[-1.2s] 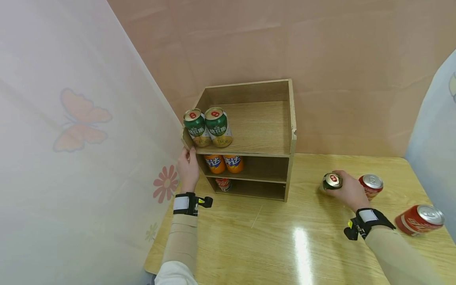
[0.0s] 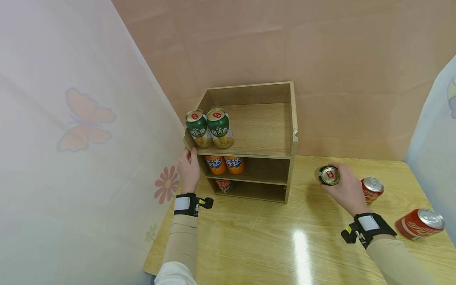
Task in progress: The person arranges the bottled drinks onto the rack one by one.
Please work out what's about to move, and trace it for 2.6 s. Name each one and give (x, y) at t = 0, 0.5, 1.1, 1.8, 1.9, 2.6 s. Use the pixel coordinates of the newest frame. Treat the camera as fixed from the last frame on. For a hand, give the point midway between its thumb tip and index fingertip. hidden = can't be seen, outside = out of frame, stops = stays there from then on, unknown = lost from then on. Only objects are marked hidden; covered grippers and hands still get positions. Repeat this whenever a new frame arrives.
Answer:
green and gold drink can: (327, 175) (328, 147) (321, 118) (279, 109) (275, 111) (251, 122)
right hand: (333, 177) (334, 147) (328, 117) (282, 105) (277, 107) (252, 117)

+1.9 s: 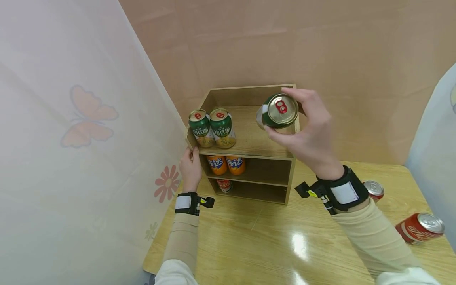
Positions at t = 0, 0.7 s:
green and gold drink can: (278, 112) (254, 123)
right hand: (280, 108) (255, 118)

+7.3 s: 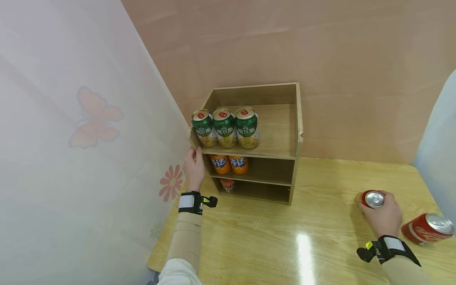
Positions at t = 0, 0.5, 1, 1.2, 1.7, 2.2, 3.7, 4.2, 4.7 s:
red cola can with yellow patch: (371, 200) (347, 205) (306, 218) (293, 217) (270, 204) (262, 193) (256, 188) (247, 188) (243, 187)
right hand: (379, 200) (355, 208) (314, 220) (300, 219) (274, 205) (266, 194) (267, 179) (257, 180) (253, 179)

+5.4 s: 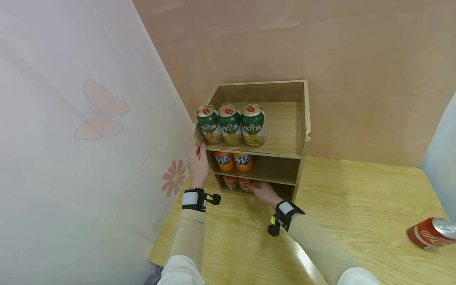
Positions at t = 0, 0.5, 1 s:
right hand: (252, 184) (258, 192) (276, 198)

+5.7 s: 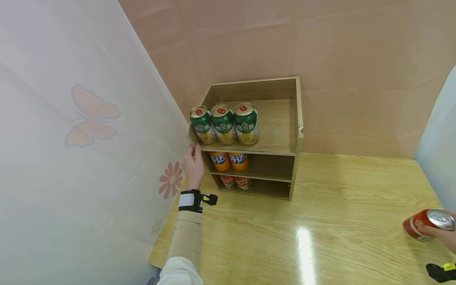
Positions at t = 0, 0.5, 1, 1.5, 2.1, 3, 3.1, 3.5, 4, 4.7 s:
red cola can: (428, 224) (428, 226) (423, 226) (417, 226) (369, 209) (308, 214) (303, 215) (284, 208) (269, 200) (266, 193)
right hand: (446, 221) (443, 224) (438, 231) (429, 233) (382, 215) (317, 221) (312, 222) (292, 215) (275, 207) (270, 195)

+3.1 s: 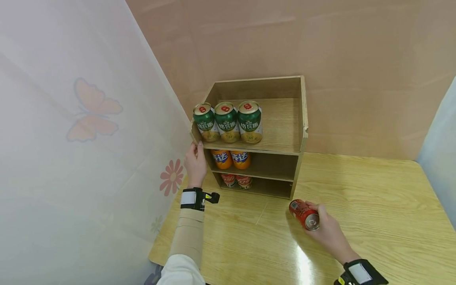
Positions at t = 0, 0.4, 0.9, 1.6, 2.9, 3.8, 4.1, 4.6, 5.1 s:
red cola can: (304, 215) (285, 208) (270, 199) (268, 192) (265, 183) (261, 183) stops
right hand: (314, 222) (293, 215) (276, 206) (271, 195) (268, 179) (264, 179) (266, 185) (275, 201) unknown

